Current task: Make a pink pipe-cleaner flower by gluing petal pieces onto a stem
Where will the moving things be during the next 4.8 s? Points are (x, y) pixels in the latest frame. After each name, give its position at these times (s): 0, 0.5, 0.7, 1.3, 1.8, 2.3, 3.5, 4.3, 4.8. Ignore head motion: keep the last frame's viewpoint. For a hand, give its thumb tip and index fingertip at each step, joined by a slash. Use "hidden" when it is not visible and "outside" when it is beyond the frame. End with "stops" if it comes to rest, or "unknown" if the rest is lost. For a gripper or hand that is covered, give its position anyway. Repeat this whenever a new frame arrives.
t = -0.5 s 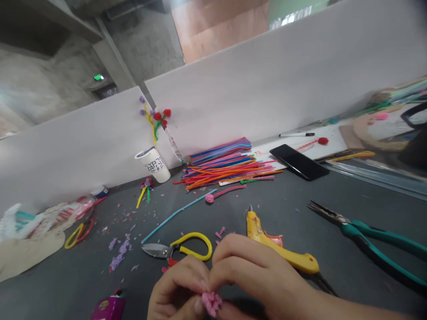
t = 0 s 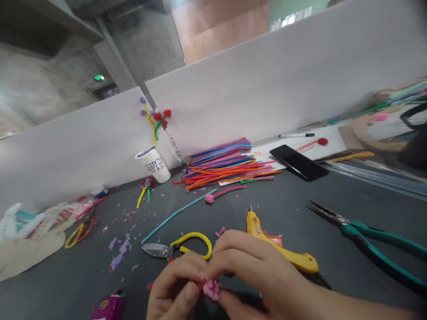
pink pipe-cleaner flower with stem: (211, 289) (206, 274) (208, 267) (200, 253) (200, 259) (212, 240) (203, 271) (215, 251) (212, 261)
right hand: (223, 282)/(202, 286) (226, 287)/(206, 267) (222, 285)/(205, 266) (210, 274)/(204, 259) (196, 291)/(208, 297) (201, 273)/(212, 278) (220, 263)/(227, 274) (206, 279)/(219, 282) (204, 291)/(222, 291)

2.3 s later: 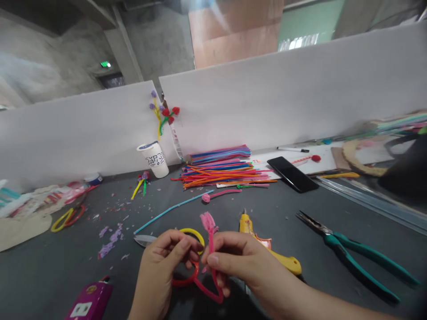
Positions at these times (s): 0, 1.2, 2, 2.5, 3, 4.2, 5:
pink pipe-cleaner flower with stem: (211, 233) (201, 259) (212, 244) (209, 253) (214, 247) (211, 271) (215, 262)
left hand: (191, 236)/(194, 250) (205, 260)/(215, 275) (201, 255)/(202, 248) (206, 254)/(207, 256) (204, 247)/(204, 256) (211, 282)/(217, 260) (222, 264)/(224, 255)
right hand: (202, 258)/(209, 266) (219, 253)/(223, 264) (203, 267)/(213, 273) (201, 278)/(215, 281) (205, 270)/(218, 274) (209, 281)/(214, 288) (224, 253)/(216, 257)

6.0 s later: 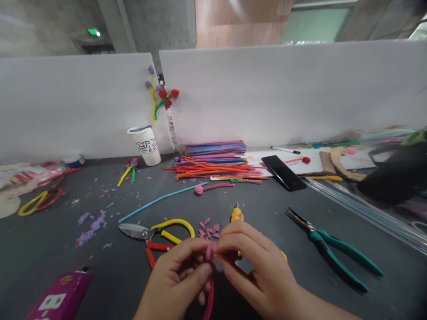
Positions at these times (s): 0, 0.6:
left hand: (220, 264)/(217, 251) (208, 259)/(215, 251)

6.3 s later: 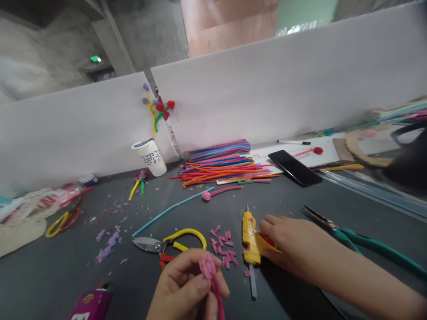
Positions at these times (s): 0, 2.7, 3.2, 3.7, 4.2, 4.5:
pink pipe-cleaner flower with stem: (209, 273) (198, 249) (198, 248) (188, 239) (197, 239) (198, 241)
yellow hot glue gun: (257, 244) hidden hidden (262, 260) (250, 241) (244, 247)
left hand: (213, 276)/(218, 266) (205, 248)/(208, 260) (203, 247)/(206, 260) (193, 236)/(197, 246) (201, 237)/(204, 252) (203, 239)/(205, 249)

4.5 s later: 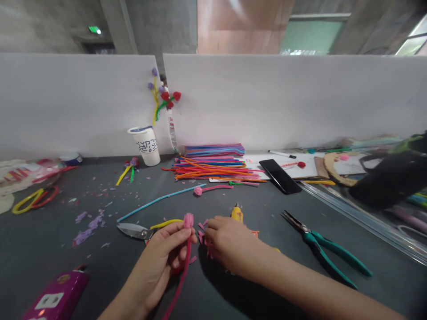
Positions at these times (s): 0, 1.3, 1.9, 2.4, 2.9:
pink pipe-cleaner flower with stem: (189, 228) (199, 239) (203, 245) stops
left hand: (194, 227)/(195, 237) (204, 244)/(208, 243) (210, 248)/(213, 250) (211, 247)/(211, 232) (207, 241)/(212, 240)
right hand: (210, 244)/(209, 246) (212, 233)/(212, 236) (212, 237)/(212, 241) (214, 234)/(214, 242) (219, 230)/(216, 238)

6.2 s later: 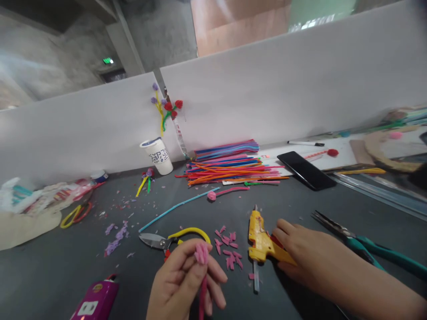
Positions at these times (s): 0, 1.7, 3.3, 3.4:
pink pipe-cleaner flower with stem: (202, 262) (202, 254) (193, 247) (189, 242)
yellow hot glue gun: (264, 245) hidden (279, 282) (266, 257)
left hand: (210, 254)/(213, 250) (204, 252)/(205, 256) (195, 242)/(195, 245) (194, 237)/(193, 239)

